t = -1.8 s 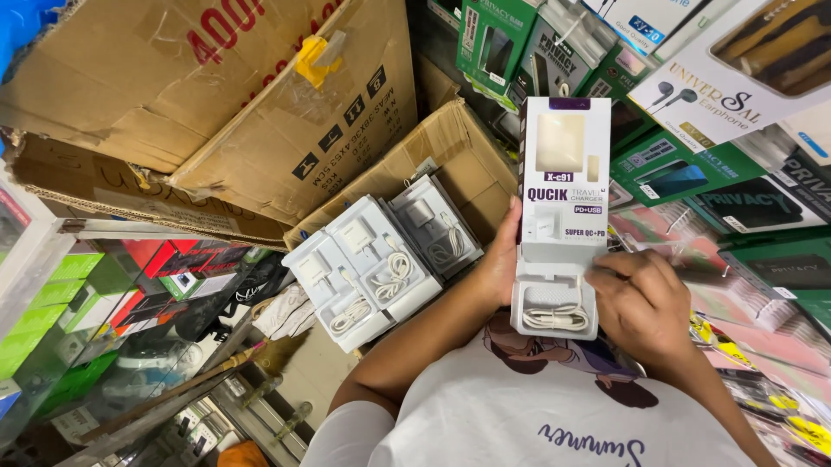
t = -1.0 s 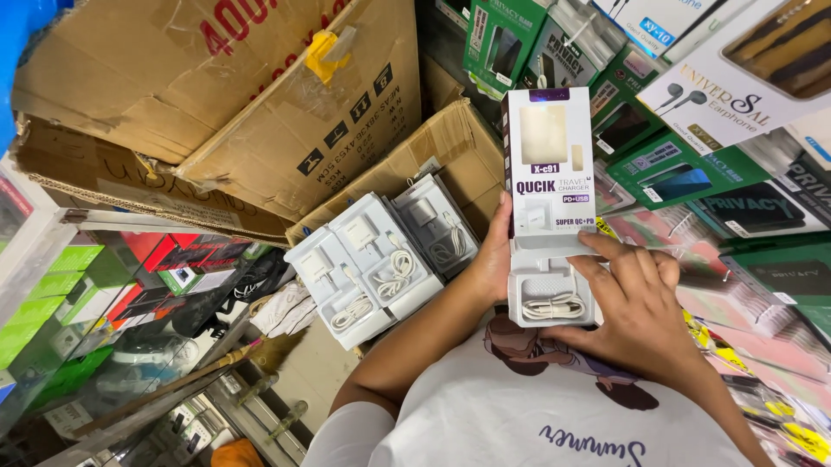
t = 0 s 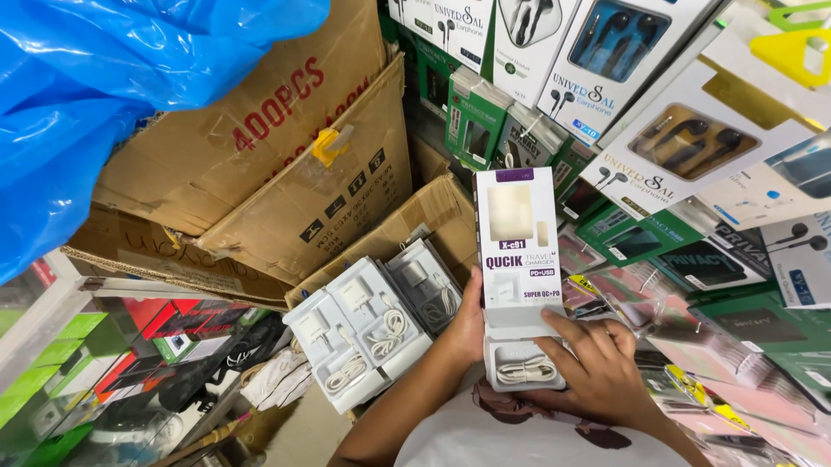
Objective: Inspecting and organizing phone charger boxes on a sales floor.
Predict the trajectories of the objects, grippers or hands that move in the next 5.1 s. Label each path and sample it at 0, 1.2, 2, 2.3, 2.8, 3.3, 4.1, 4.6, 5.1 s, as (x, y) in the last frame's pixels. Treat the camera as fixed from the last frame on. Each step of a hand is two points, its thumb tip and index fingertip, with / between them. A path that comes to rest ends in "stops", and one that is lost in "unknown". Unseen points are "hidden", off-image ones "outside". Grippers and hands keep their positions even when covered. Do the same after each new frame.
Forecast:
white and purple charger box: (518, 244) (521, 256) (530, 262) (532, 267) (538, 269) (546, 274) stops
white tray with charger and cable: (526, 362) (520, 358) (524, 246) (525, 248) (531, 248) (542, 248) (538, 244) stops
left hand: (473, 269)/(531, 274) (474, 277)/(532, 280) (481, 282)/(534, 283) (483, 284)/(535, 286) (487, 286)/(541, 290) (491, 289)/(544, 293) (493, 292)/(545, 295) (499, 295)/(550, 299) (494, 295)/(543, 297)
right hand: (525, 390)/(544, 337) (534, 369)/(549, 350) (552, 362)/(549, 354) (562, 366)/(548, 355) (560, 363)/(553, 360) (549, 348)/(607, 310) (560, 336)/(569, 301) (567, 335)/(569, 302) (572, 339)/(563, 306)

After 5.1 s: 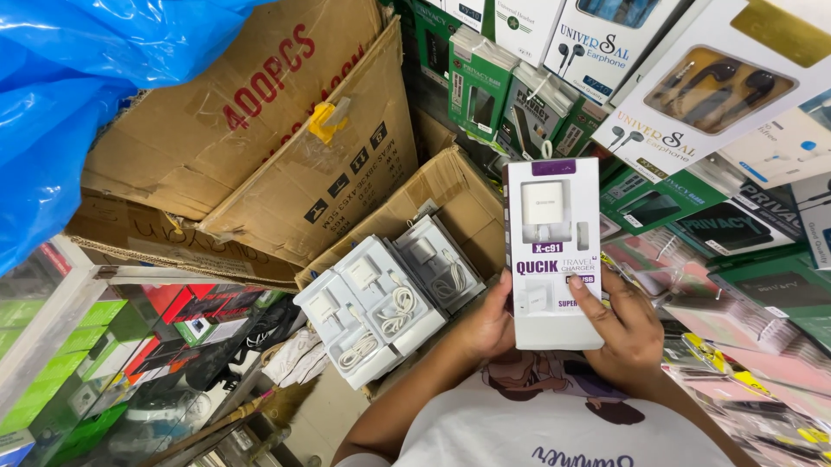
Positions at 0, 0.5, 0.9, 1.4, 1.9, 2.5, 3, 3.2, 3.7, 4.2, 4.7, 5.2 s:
white and purple charger box: (553, 250) (546, 252) (535, 249) (531, 252) (550, 254) (548, 275) (555, 293) (556, 289) (550, 295) (550, 299) (550, 307) (556, 307)
left hand: (501, 269)/(553, 270) (510, 327)/(519, 254) (513, 316)/(514, 266) (504, 320)/(505, 272) (526, 330)/(530, 279) (537, 316)/(535, 270) (520, 248)/(528, 255) (521, 231)/(537, 237) (504, 234)/(531, 235) (523, 236)/(543, 228) (523, 248)/(547, 246) (542, 280)/(556, 252)
right hand: (582, 312)/(573, 279) (577, 310)/(570, 274) (572, 333)/(567, 272) (592, 335)/(565, 292) (590, 316)/(583, 287) (586, 313)/(573, 281) (592, 273)/(567, 247) (602, 239)/(565, 235) (581, 252)/(559, 238) (584, 257)/(567, 249) (582, 257)/(566, 253) (579, 270)/(575, 258)

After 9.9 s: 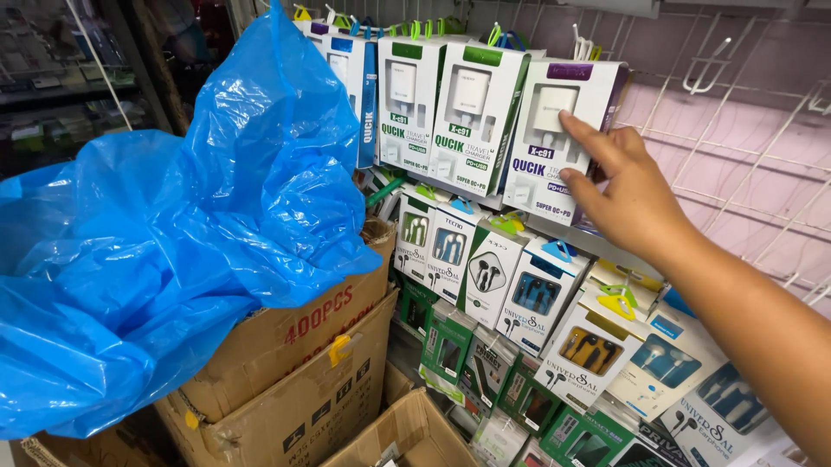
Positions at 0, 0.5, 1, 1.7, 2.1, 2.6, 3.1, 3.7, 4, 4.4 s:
white tray with charger and cable: hidden hidden (437, 453) (437, 453) (437, 453) outside outside outside outside outside
right hand: (563, 179)/(563, 116) (551, 293)/(541, 222) outside outside outside outside outside outside outside outside

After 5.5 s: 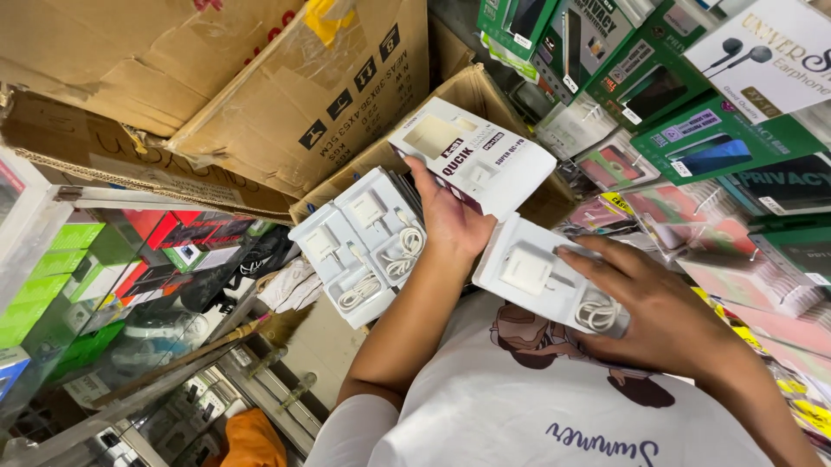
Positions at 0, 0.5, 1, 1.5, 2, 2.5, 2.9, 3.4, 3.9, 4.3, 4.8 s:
white and purple charger box: (473, 158) (484, 159) (484, 160) (504, 151) (500, 148) (494, 148) (494, 165) (485, 168) (483, 162) (488, 164) (516, 140)
white tray with charger and cable: (552, 276) (571, 271) (592, 259) (613, 270) (606, 255) (602, 255) (643, 241) (669, 243) (714, 246) (739, 251) (630, 269)
left hand: (406, 158)/(468, 134) (418, 157)/(483, 136) (420, 155)/(490, 134) (458, 152)/(515, 160) (449, 151)/(511, 157) (460, 160)/(508, 171) (459, 172)/(510, 174) (454, 181)/(502, 188) (464, 193)/(497, 183) (486, 225)/(502, 199) (533, 205)/(515, 162)
right hand: (580, 337)/(560, 248) (606, 323)/(589, 232) (613, 304)/(602, 222) (628, 316)/(616, 230) (623, 308)/(621, 224) (620, 305)/(618, 226) (624, 305)/(629, 228) (627, 305)/(635, 231) (619, 308)/(635, 246) (611, 315)/(626, 255) (620, 311)/(633, 244)

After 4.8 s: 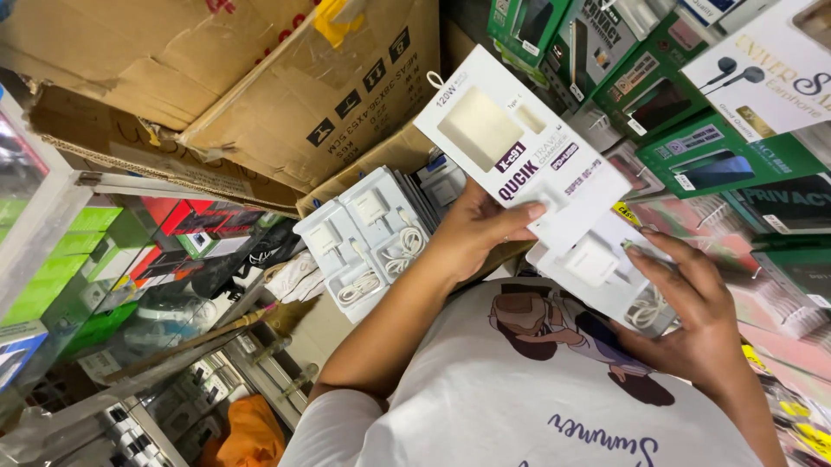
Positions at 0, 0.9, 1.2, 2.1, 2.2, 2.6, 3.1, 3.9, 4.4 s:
white and purple charger box: (519, 145) (545, 156) (539, 161) (524, 159) (528, 164) (552, 197) (534, 165) (525, 137) (518, 140)
white tray with charger and cable: (606, 272) (594, 290) (593, 283) (595, 277) (593, 278) (582, 288) (577, 281) (605, 260) (604, 250)
left hand: (533, 210)/(518, 167) (542, 245)/(525, 159) (543, 229)/(516, 165) (548, 223)/(514, 160) (544, 217)/(514, 161) (530, 218)/(530, 180) (524, 219)/(520, 169) (520, 237)/(534, 175) (529, 237)/(533, 172)
right hand: (616, 319)/(631, 253) (618, 335)/(619, 266) (616, 333)/(616, 263) (622, 327)/(624, 260) (619, 329)/(620, 262) (612, 335)/(607, 269) (605, 327)/(603, 264) (603, 308)/(629, 242) (609, 304)/(631, 239)

